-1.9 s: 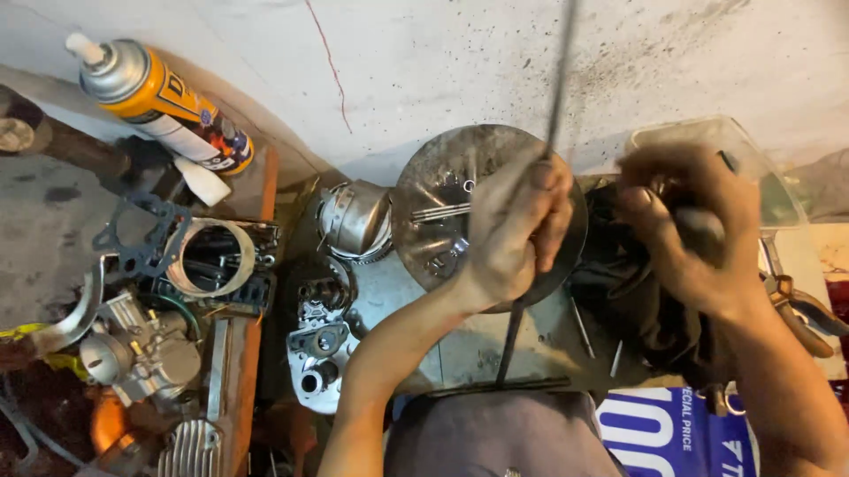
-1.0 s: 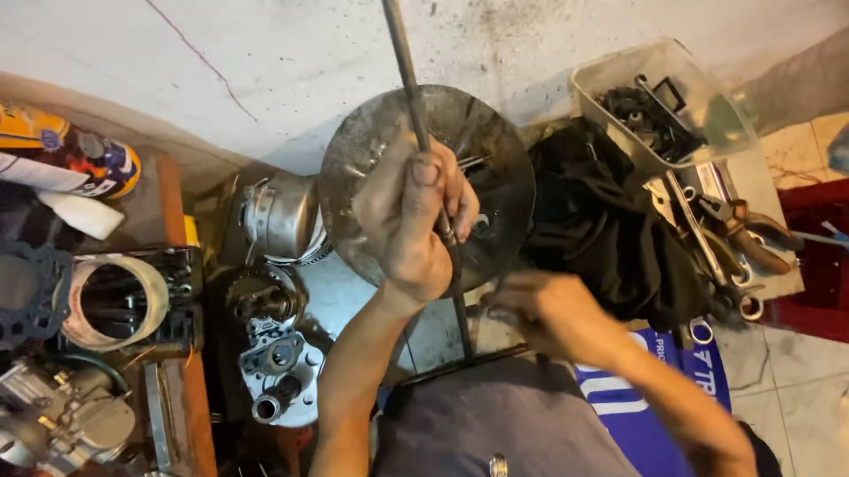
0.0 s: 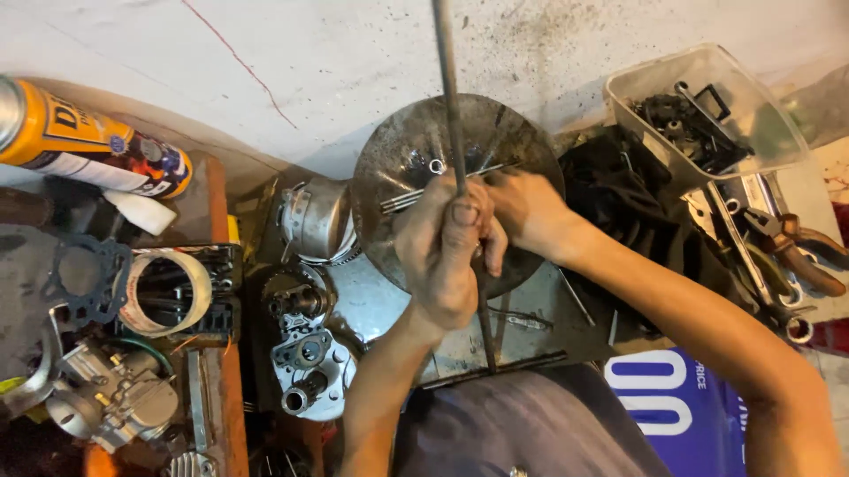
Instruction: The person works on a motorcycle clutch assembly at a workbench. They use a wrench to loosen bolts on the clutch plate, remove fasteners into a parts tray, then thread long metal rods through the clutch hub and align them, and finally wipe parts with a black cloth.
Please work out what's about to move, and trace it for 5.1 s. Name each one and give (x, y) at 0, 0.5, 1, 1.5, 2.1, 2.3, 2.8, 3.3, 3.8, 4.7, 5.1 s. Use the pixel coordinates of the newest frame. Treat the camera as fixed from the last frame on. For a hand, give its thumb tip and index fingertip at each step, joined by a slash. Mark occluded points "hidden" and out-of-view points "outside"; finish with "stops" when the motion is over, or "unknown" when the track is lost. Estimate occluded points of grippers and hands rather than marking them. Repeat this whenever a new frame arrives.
long steel stud rod with nuts: (454, 119) (445, 108) (464, 105) (454, 83) (441, 88) (443, 103) (461, 115) (488, 119) (463, 117) (455, 105) (475, 97)
black T-handle socket wrench: (486, 325) (475, 320) (479, 327) (478, 334) (465, 316) (472, 319) (468, 307) (487, 306) (462, 309) (459, 302) (471, 300)
silver combination wrench: (454, 182) (447, 181) (458, 169) (514, 107) hidden hidden (565, 248) (497, 298) (431, 305) (499, 271) (529, 265)
left hand: (459, 207)/(482, 218) (468, 234)/(484, 215) (482, 241)/(496, 243) (479, 242)/(489, 251) outside outside/(413, 3) outside/(423, 39) (378, 59)/(385, 107) outside/(448, 43) outside outside
right hand: (487, 218)/(485, 202) (471, 205)/(462, 172) (481, 181)/(474, 159) (468, 106)/(464, 101) (476, 119)/(470, 101) (562, 180)/(552, 187) (587, 258)/(604, 212) (594, 345)/(574, 305) (534, 369)/(504, 319) (613, 412)/(632, 389) (671, 389)/(661, 387)

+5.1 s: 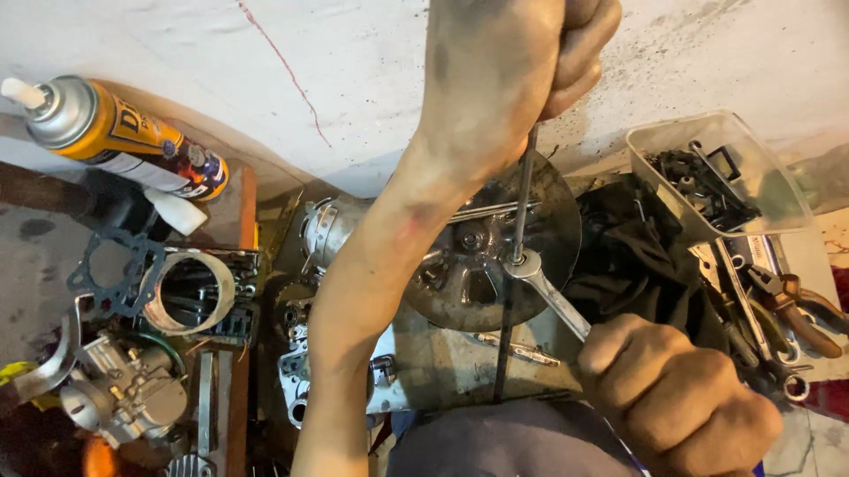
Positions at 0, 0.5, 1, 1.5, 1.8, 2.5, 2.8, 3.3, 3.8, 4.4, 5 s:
long steel stud rod with nuts: (529, 152) (507, 225) (540, 152) (525, 175) (528, 186) (512, 141) hidden hidden hidden (467, 344) (470, 337)
black T-handle socket wrench: (504, 344) (489, 359) (493, 347) (496, 349) (499, 356) (496, 346) (498, 332) (491, 324) (495, 352) (703, 274) (704, 257)
silver combination wrench: (588, 335) (692, 275) (557, 307) (565, 294) (559, 303) (547, 320) (551, 307) (546, 321) (543, 388) (769, 356) (749, 287)
left hand: outside/(537, 62) outside/(569, 69) (595, 3)/outside (589, 28)/outside outside/(586, 61) (543, 16)/(533, 96) (440, 163)/(444, 175) (492, 360)/(485, 340) (442, 340)/(445, 338) (452, 269)/(463, 260) (472, 277)/(478, 278)
right hand: (697, 459)/(682, 453) (571, 335)/(598, 327) (488, 288)/(509, 248) (487, 300)/(506, 245) (485, 300)/(488, 260) (496, 309)/(499, 297) (500, 299)/(510, 293) (493, 324)/(498, 304) (482, 380)/(498, 347) (735, 335)/(734, 308) (725, 282)/(727, 258)

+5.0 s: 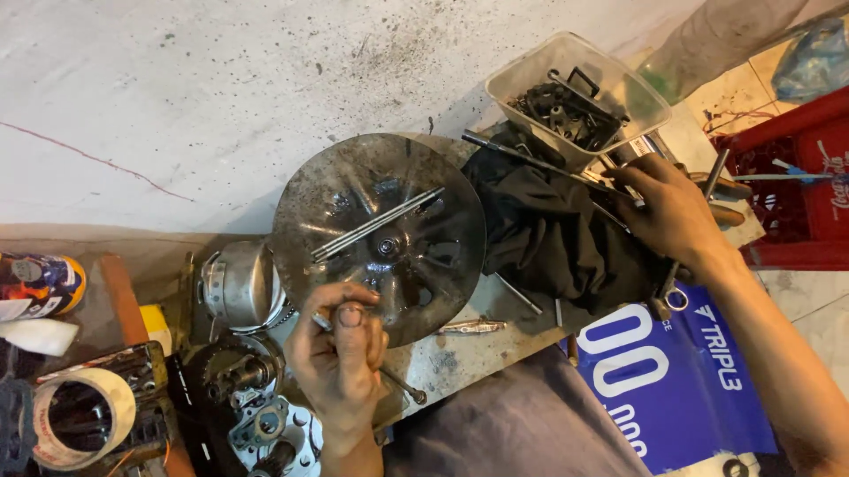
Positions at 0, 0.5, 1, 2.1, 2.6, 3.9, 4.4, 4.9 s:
long steel stud rod with nuts: (378, 364) (308, 350) (302, 321) (413, 289) (412, 299) (401, 326) (396, 325) (389, 328)
silver combination wrench: (634, 196) (545, 258) (462, 321) (439, 332) stops
left hand: (356, 307)/(369, 301) (176, 360)/(217, 338) (153, 359)/(179, 341) (300, 338)/(304, 327) (410, 345)/(423, 326) (401, 333)/(401, 315) (398, 337)/(394, 317) (388, 340)/(386, 323)
right hand: (618, 198)/(612, 176) (520, 356)/(518, 332) (436, 387)/(432, 378) (502, 278)/(500, 260) (422, 322)/(413, 303) (428, 298)/(415, 290) (419, 294)/(407, 283) (410, 301)/(399, 292)

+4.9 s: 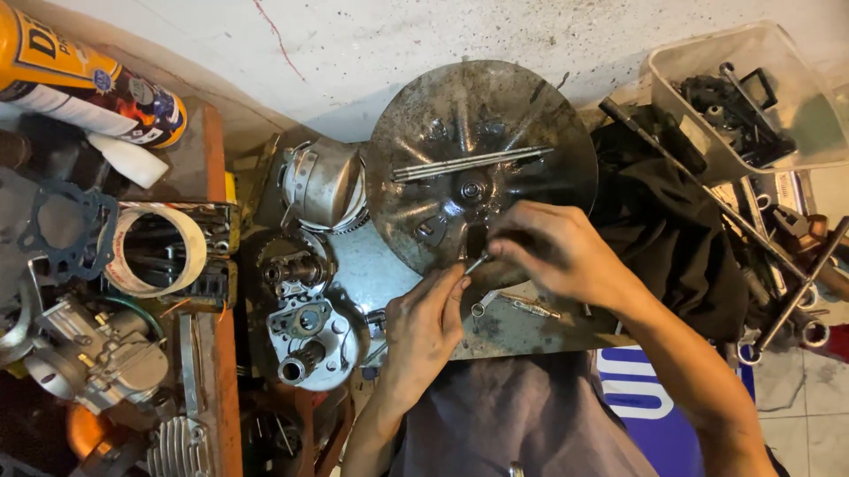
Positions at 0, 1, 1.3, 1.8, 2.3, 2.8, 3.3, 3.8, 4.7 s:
long steel stud rod with nuts: (467, 272) (460, 265) (462, 269) (440, 264) (448, 275) (446, 273) (457, 272) (466, 264) (470, 261)
left hand: (459, 283)/(462, 265) (458, 275)/(458, 258) (466, 274)/(462, 264) (450, 264)/(441, 252) (460, 272)/(453, 257) (456, 271)/(449, 256) (468, 269)/(461, 257) stops
right hand: (502, 253)/(495, 239) (513, 245)/(506, 234) (504, 243)/(498, 217) (507, 248)/(483, 222) (495, 257)/(476, 233) (489, 259)/(478, 226) (498, 251)/(489, 236) (502, 250)/(491, 219) (508, 250)/(495, 215)

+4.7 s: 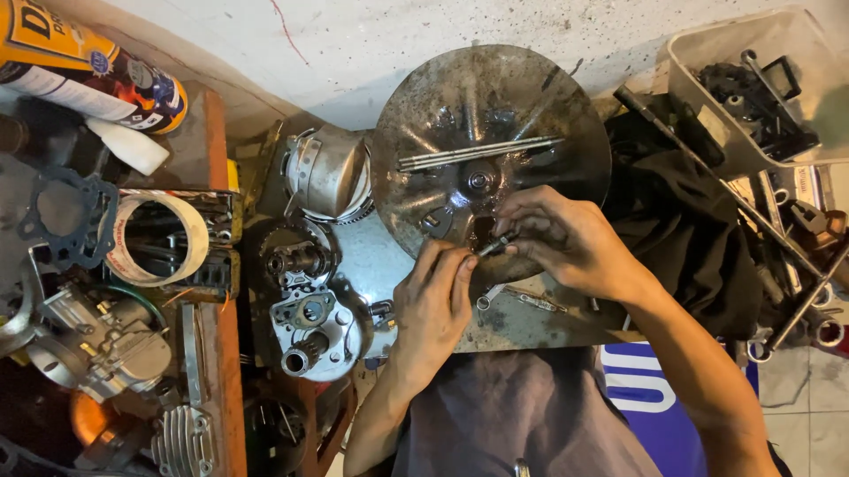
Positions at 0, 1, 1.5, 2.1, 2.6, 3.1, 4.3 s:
long steel stud rod with nuts: (475, 257) (470, 265) (477, 256) (476, 254) (489, 245) (479, 249) (451, 249)
left hand: (472, 263)/(469, 254) (481, 262)/(476, 248) (480, 261)/(475, 247) (479, 260)/(474, 246) (491, 257)/(483, 236) (483, 256)/(479, 242) (459, 240)/(460, 230)
right hand: (514, 247)/(502, 211) (514, 248)/(503, 213) (510, 250)/(499, 211) (509, 249)/(501, 209) (524, 240)/(514, 202) (517, 241)/(508, 205) (501, 257)/(491, 234)

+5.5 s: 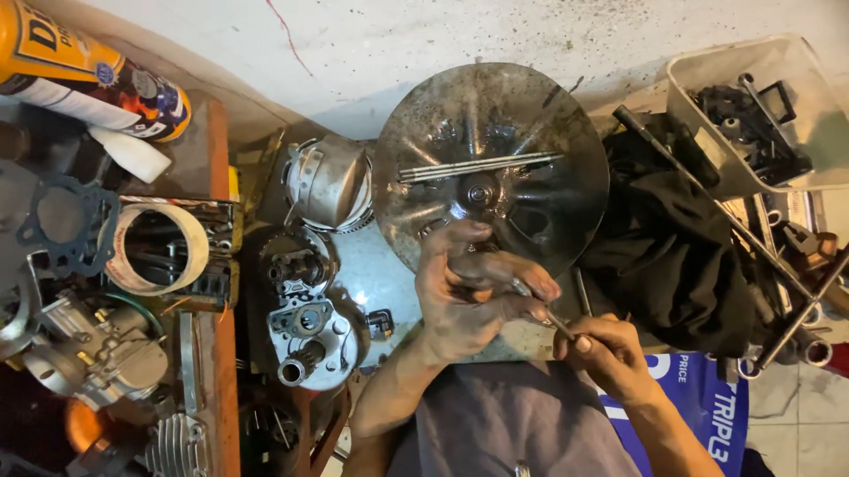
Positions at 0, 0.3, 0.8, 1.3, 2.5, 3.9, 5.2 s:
long steel stud rod with nuts: (552, 318) (550, 317) (529, 313) (537, 296) (510, 275) (518, 278) (537, 244)
left hand: (534, 304)/(487, 223) (520, 302)/(463, 241) (491, 275)/(437, 229) (492, 250)/(456, 209) (445, 225)/(442, 215) (475, 227)/(435, 199) (430, 236)/(430, 221)
right hand: (583, 338)/(567, 338) (571, 334)/(564, 320) (567, 344)/(559, 333) (571, 332)/(572, 311) (557, 330)/(557, 306) (580, 320)/(575, 295) (601, 253)/(601, 235)

